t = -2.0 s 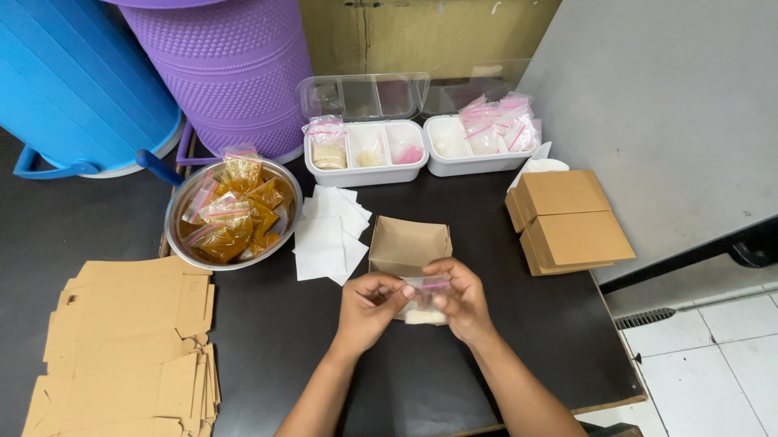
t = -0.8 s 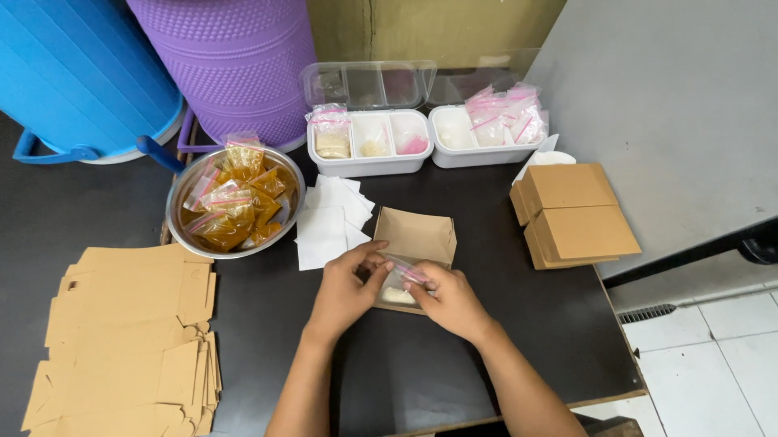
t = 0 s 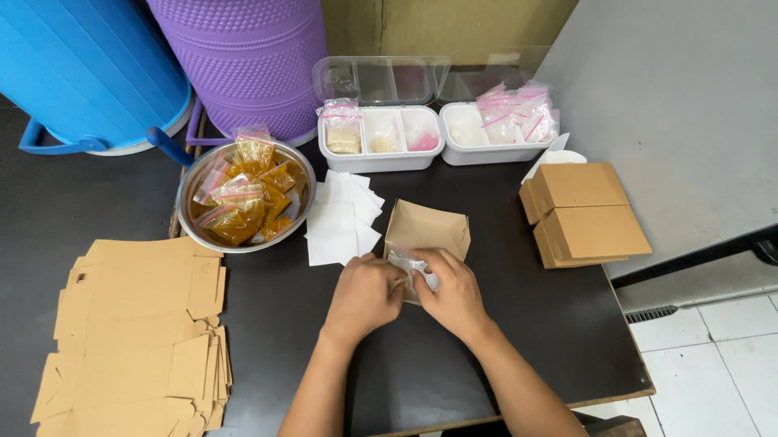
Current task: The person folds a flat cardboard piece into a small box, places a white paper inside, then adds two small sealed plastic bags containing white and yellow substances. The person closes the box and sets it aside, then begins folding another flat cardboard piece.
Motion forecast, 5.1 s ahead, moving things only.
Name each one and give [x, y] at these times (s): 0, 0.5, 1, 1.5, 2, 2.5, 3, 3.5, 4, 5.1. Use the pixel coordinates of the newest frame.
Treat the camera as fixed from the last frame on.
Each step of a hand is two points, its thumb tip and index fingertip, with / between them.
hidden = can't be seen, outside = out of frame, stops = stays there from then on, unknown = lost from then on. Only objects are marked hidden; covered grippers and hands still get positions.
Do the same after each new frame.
small zip bag of cream-colored powder: [408, 271] [398, 274] [398, 281] [399, 288] [399, 288] hidden hidden hidden hidden hidden
small zip bag of white powder: hidden hidden hidden [494, 133] [503, 125] [458, 225] [439, 245] [438, 253] [432, 260] [426, 264]
left hand: [404, 288]/[405, 282] [399, 293]/[400, 285] [454, 248]/[459, 245] [482, 132]/[468, 124] [499, 123]/[495, 123] [457, 204]/[455, 194] [429, 237]/[431, 228] [425, 248]/[431, 241] [417, 252]/[420, 252] [417, 260]/[416, 253]
right hand: [414, 273]/[411, 252] [407, 281]/[398, 273] [503, 247]/[503, 259] [500, 138]/[502, 123] [504, 121]/[506, 115] [455, 209]/[453, 204] [429, 234]/[433, 228] [430, 244]/[431, 245] [419, 250]/[424, 252] [419, 260]/[425, 254]

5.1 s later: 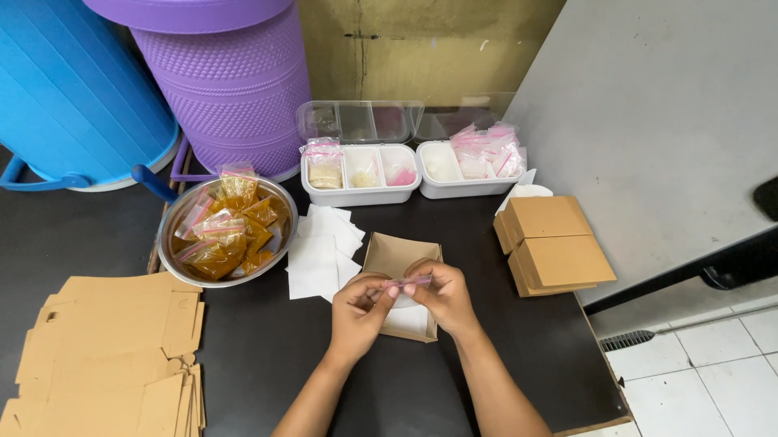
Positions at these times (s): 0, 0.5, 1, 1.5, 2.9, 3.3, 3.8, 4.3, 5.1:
left hand: [397, 289]/[396, 282] [393, 286]/[399, 280] [388, 286]/[392, 287] [391, 285]/[393, 284] [379, 281]/[382, 285] [377, 282]/[382, 284] [374, 281]/[378, 280] [408, 292]/[405, 292] [389, 284]/[394, 279]
right hand: [399, 289]/[405, 283] [399, 283]/[403, 284] [393, 289]/[396, 286] [394, 285]/[396, 284] [411, 281]/[419, 280] [417, 278]/[417, 279] [412, 277]/[414, 280] [394, 296]/[401, 290] [400, 289]/[403, 286]

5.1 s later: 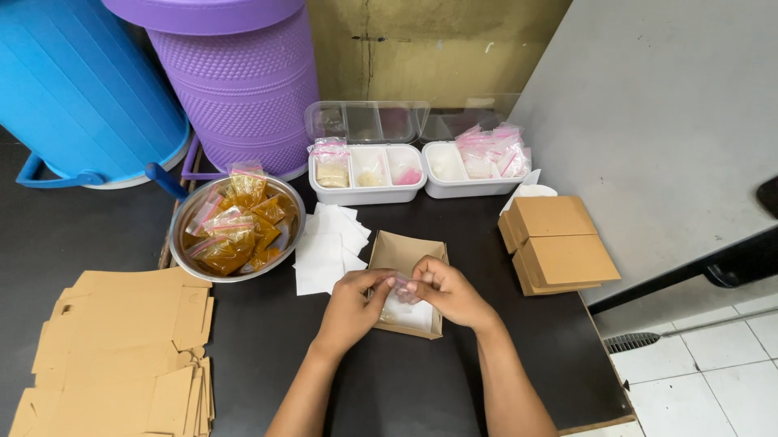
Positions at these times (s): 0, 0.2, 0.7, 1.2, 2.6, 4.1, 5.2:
small zip bag of white powder: [404, 293] [408, 303] [405, 302] [411, 303] [423, 309] stops
small zip bag of yellow sauce: [227, 245] [227, 245] [227, 245] [227, 245] [221, 240] [431, 279] [428, 289]
left hand: [394, 280]/[400, 276] [397, 290]/[403, 283] [404, 302]/[404, 286] [419, 339]/[413, 313] [205, 248]/[200, 238] [421, 272]/[423, 266] [435, 292]/[432, 284]
right hand: [405, 286]/[408, 283] [412, 293]/[413, 291] [415, 297]/[417, 289] [437, 296]/[423, 286] [242, 254]/[236, 244] [431, 274]/[433, 271] [432, 284]/[432, 284]

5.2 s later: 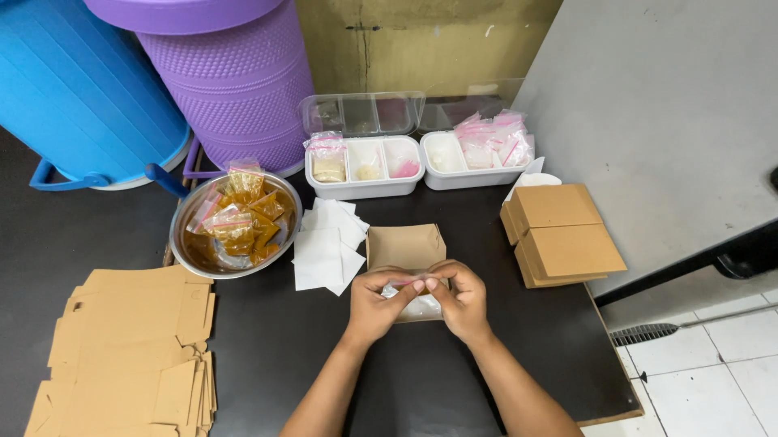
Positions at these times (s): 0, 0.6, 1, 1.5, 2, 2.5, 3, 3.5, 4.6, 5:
small zip bag of yellow sauce: [417, 284] [425, 284] [421, 283] [423, 284] [424, 283] [424, 292] [427, 301] [425, 296] [419, 279] [419, 279]
left hand: [426, 286]/[423, 278] [414, 277]/[419, 273] [417, 276]/[423, 271] [410, 272]/[419, 264] [410, 272]/[419, 263] [412, 273]/[417, 268] [416, 289]/[423, 281] [386, 261]/[392, 260] [361, 267]/[364, 230] [355, 263]/[370, 236]
right hand: [426, 279]/[426, 278] [437, 273]/[439, 274] [420, 279]/[431, 275] [437, 269]/[436, 268] [439, 262]/[435, 264] [437, 271]/[437, 271] [442, 282]/[441, 281] [441, 276]/[441, 273] [451, 270]/[449, 238] [453, 267]/[441, 242]

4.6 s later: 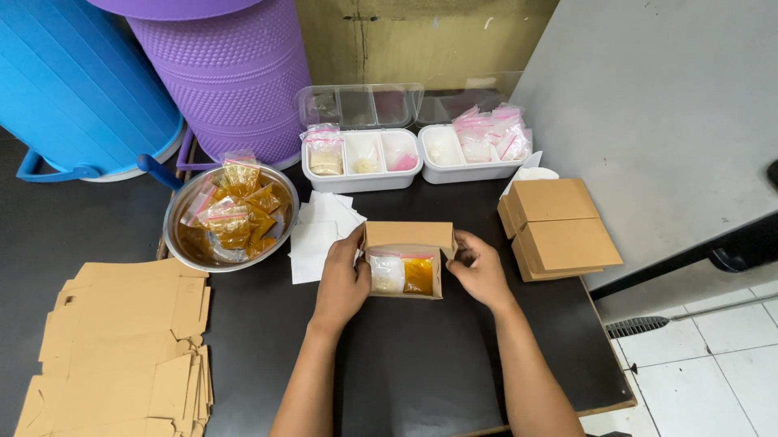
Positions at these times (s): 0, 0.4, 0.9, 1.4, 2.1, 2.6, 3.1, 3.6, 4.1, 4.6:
small brown cardboard box: [406, 260] [407, 254] [403, 244] [404, 240] [405, 242] [429, 247] [429, 247] [432, 250] [426, 251] [424, 245]
left hand: [360, 261]/[363, 223] [354, 257]/[368, 230] [356, 250]/[342, 230] [420, 294]/[400, 292] [369, 257]/[344, 229] [397, 263]/[396, 259] [398, 263]/[395, 260] [393, 254]/[399, 234] [391, 259]/[384, 255] [401, 256]/[381, 240]
right hand: [449, 264]/[448, 232] [451, 261]/[439, 236] [447, 276]/[443, 253] [422, 267]/[438, 252] [422, 282]/[436, 253] [420, 269]/[424, 250] [418, 267]/[420, 248] [449, 261]/[465, 221] [446, 259]/[466, 233] [452, 240]/[453, 226]

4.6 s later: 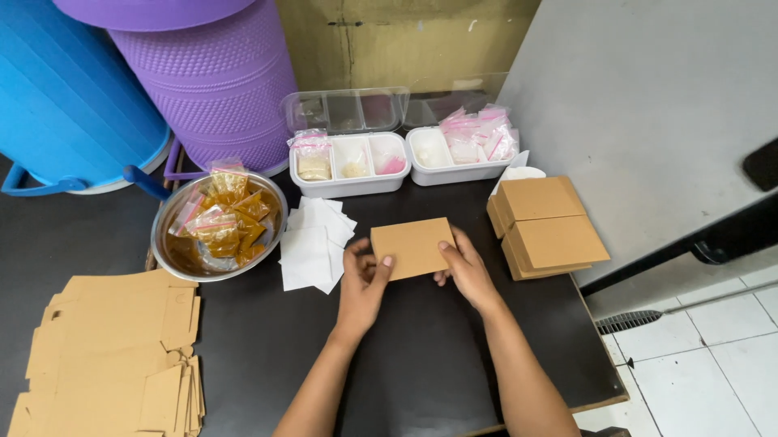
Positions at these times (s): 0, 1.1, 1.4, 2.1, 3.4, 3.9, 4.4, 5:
small brown cardboard box: [413, 248] [536, 184] [537, 186] [547, 188] stops
flat die-cut cardboard piece: [112, 359] [112, 359] [112, 359] [112, 359] [86, 398] [235, 406] [424, 337] [416, 336]
left hand: [389, 260]/[369, 244] [533, 204]/[509, 190] [529, 202]/[507, 187] [446, 266]/[441, 247] outside outside [307, 340]/[314, 304] [375, 267]/[374, 249]
right hand: [440, 243]/[441, 228] [572, 210]/[609, 192] [560, 216]/[598, 194] [523, 259]/[521, 257] outside [353, 355]/[349, 361] [453, 244]/[453, 241] [444, 265]/[444, 249]

